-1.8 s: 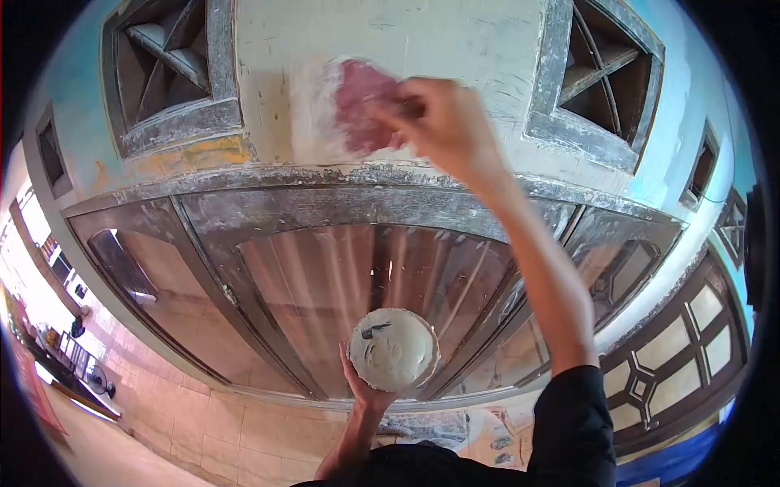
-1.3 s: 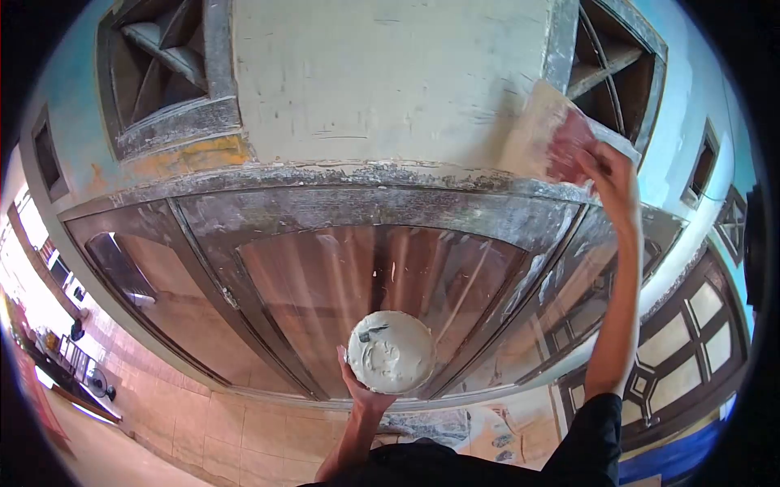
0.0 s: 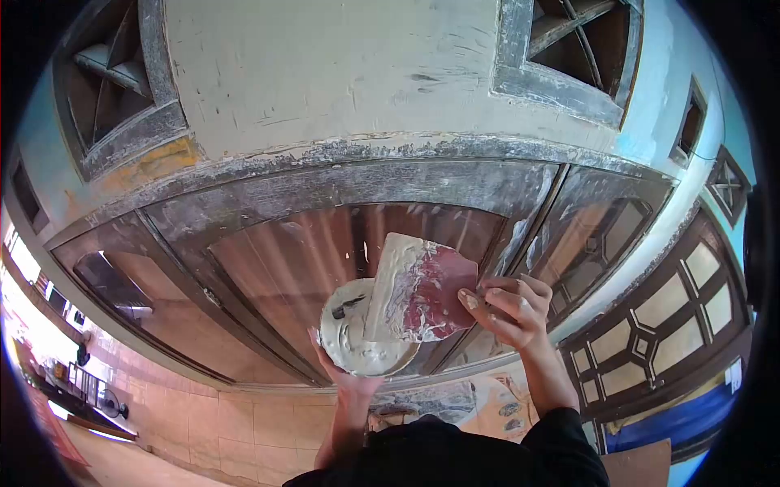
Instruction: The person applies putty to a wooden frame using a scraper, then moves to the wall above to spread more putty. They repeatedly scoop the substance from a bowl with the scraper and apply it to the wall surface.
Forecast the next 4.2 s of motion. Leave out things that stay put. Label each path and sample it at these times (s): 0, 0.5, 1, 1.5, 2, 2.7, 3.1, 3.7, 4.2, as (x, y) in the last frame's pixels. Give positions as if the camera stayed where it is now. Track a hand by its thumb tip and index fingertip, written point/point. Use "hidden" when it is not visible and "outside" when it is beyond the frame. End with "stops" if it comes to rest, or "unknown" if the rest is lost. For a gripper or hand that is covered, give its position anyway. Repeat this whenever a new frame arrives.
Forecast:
red plastic putty scraper: (422, 290) (427, 316) (467, 225) (459, 114) (493, 117) (459, 121) (436, 107) (483, 114) (504, 109)
round bowl of white putty: (368, 328) (384, 327) (383, 334) (374, 337) (372, 337) (382, 332) (381, 332) (382, 336) (388, 337)
left hand: (312, 331)/(349, 301) (330, 328)/(370, 303) (328, 336)/(364, 311) (316, 341)/(351, 314) (316, 341)/(349, 316) (325, 335)/(359, 310) (322, 338)/(355, 310) (324, 341)/(356, 313) (329, 342)/(364, 315)
right hand: (468, 289)/(472, 302) (461, 328)/(458, 314) (501, 240)/(513, 218) (493, 121)/(493, 119) (523, 128)/(529, 127) (489, 133)/(498, 131) (476, 119)/(485, 115) (510, 125)/(515, 123) (531, 123)/(536, 126)

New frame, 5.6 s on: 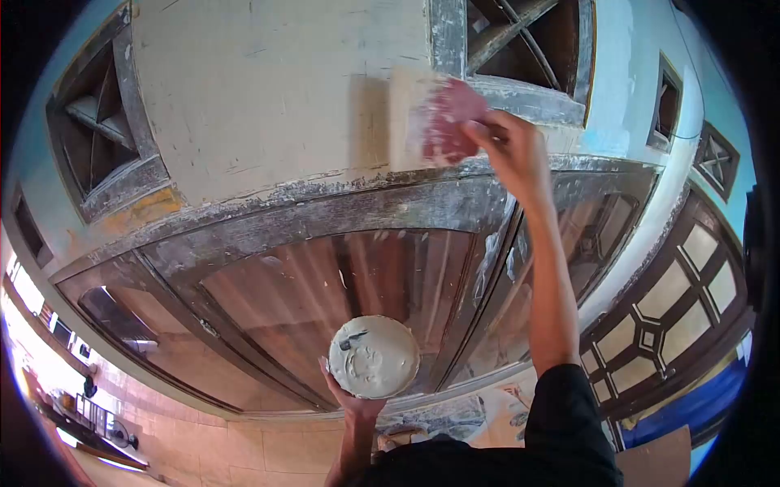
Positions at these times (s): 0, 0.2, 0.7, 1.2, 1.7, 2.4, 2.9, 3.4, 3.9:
red plastic putty scraper: (435, 119) (459, 126) (437, 121) (450, 142) (454, 251) (402, 155) (362, 152) (357, 145) (369, 154)
right hand: (469, 125)/(475, 125) (485, 132)/(493, 134) (471, 128)/(480, 130) (481, 147)/(489, 147) (481, 265)/(479, 263) (437, 158)/(444, 153) (411, 156)/(418, 151) (399, 149)/(410, 146) (402, 159)/(414, 155)

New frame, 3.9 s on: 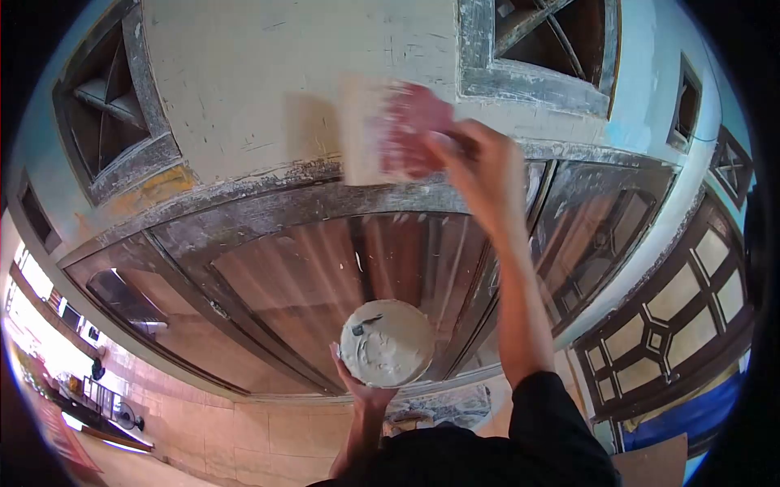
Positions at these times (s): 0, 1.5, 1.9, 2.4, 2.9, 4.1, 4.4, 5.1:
red plastic putty scraper: (395, 131) (489, 303) (467, 309) (436, 281) (432, 283) (406, 323) (417, 320) (426, 303)
round bowl of white putty: (386, 343) (406, 332) (412, 329) (411, 335) (402, 336) (379, 344) stops
left hand: (331, 348)/(366, 323) (349, 339)/(384, 312) (360, 338)/(393, 309) (358, 340)/(390, 315) (350, 339)/(382, 315) (330, 351)/(359, 324) stops
right hand: (431, 138)/(441, 135) (512, 296)/(509, 295) (509, 306)/(498, 295) (463, 278)/(470, 255) (456, 281)/(457, 271) (432, 324)/(441, 321) (434, 326)/(440, 323) (446, 316)/(448, 307)

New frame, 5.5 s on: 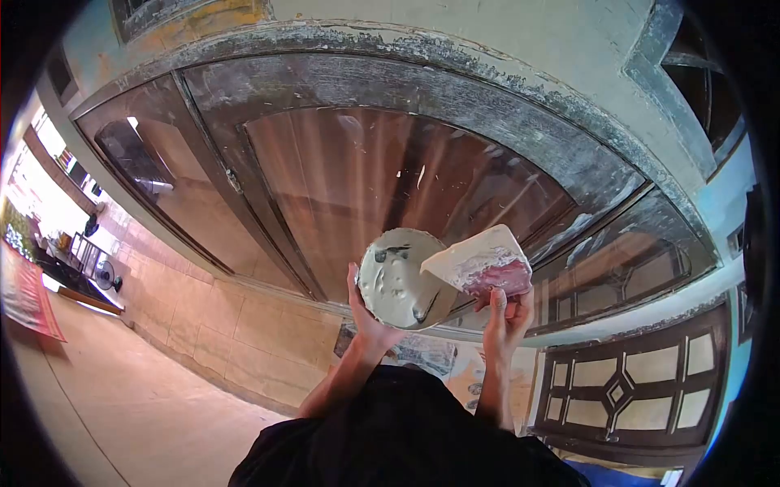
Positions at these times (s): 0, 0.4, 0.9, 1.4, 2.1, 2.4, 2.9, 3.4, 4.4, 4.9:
red plastic putty scraper: (480, 264) (464, 264) (488, 275) (463, 282) (444, 285) (447, 266) (454, 264) (466, 263) (643, 75) (618, 24)
round bowl of white putty: (408, 279) (409, 276) (410, 271) (415, 274) (408, 268) (413, 268) (415, 262) (418, 269) (412, 285) (413, 288)
right hand: (494, 287)/(498, 275) (482, 285)/(484, 277) (502, 295)/(501, 291) (483, 293)/(468, 295) (477, 300)/(472, 275) (480, 279)/(482, 259) (483, 281)/(490, 265) (485, 289)/(489, 282) (675, 103)/(668, 108) (657, 47)/(654, 51)

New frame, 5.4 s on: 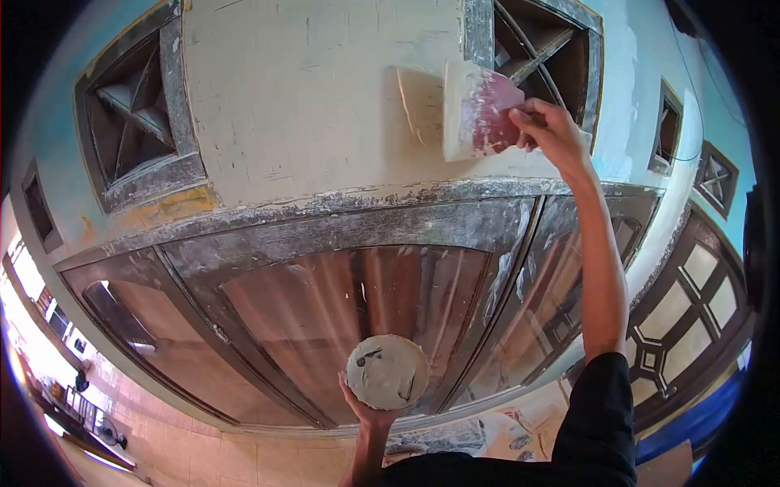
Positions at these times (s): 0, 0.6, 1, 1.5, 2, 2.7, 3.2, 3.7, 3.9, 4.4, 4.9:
red plastic putty scraper: (481, 111) (486, 112) (483, 113) (497, 116) (499, 112) (438, 105) (476, 117) (447, 105) (504, 115) (510, 116) (479, 124)
round bowl of white putty: (388, 373) (392, 373) (393, 371) (396, 369) (399, 368) (406, 364) stops
left hand: (339, 376)/(370, 354) (344, 375)/(375, 354) (345, 373)/(376, 352) (350, 370)/(381, 350) (352, 367)/(384, 349) (358, 364)/(389, 345) stops
right hand: (511, 113)/(512, 119) (511, 117)/(514, 121) (510, 118)/(513, 122) (523, 122)/(526, 128) (526, 121)/(528, 126) (478, 104)/(483, 107) (502, 120)/(509, 120) (476, 105)/(483, 103) (526, 122)/(526, 124) (534, 125)/(532, 129) (508, 128)/(511, 132)

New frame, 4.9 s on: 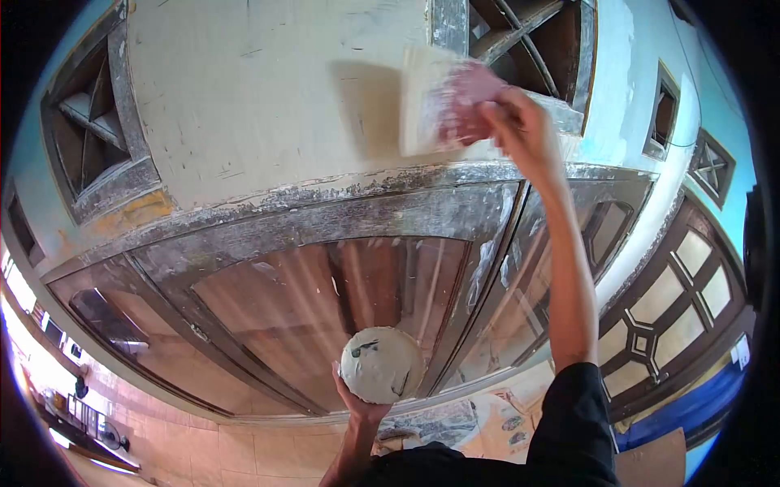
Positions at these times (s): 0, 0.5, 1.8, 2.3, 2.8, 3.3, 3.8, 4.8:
red plastic putty scraper: (451, 101) (425, 113) (396, 99) (429, 98) (508, 171) (438, 360) (395, 350) (397, 348)
round bowl of white putty: (381, 365) (381, 367) (374, 367) (372, 370) (374, 365) (377, 365) (359, 363) (377, 369)
left hand: (332, 366)/(365, 346) (331, 367)/(364, 346) (325, 370)/(356, 349) (325, 372)/(357, 350) (324, 369)/(355, 346) (320, 372)/(357, 347) (302, 372)/(336, 345) (325, 372)/(360, 347)
right hand: (485, 105)/(489, 110) (459, 115)/(468, 115) (434, 98)/(440, 102) (461, 104)/(463, 99) (540, 181)/(538, 192) (465, 346)/(463, 339) (424, 346)/(427, 332) (414, 354)/(419, 348)

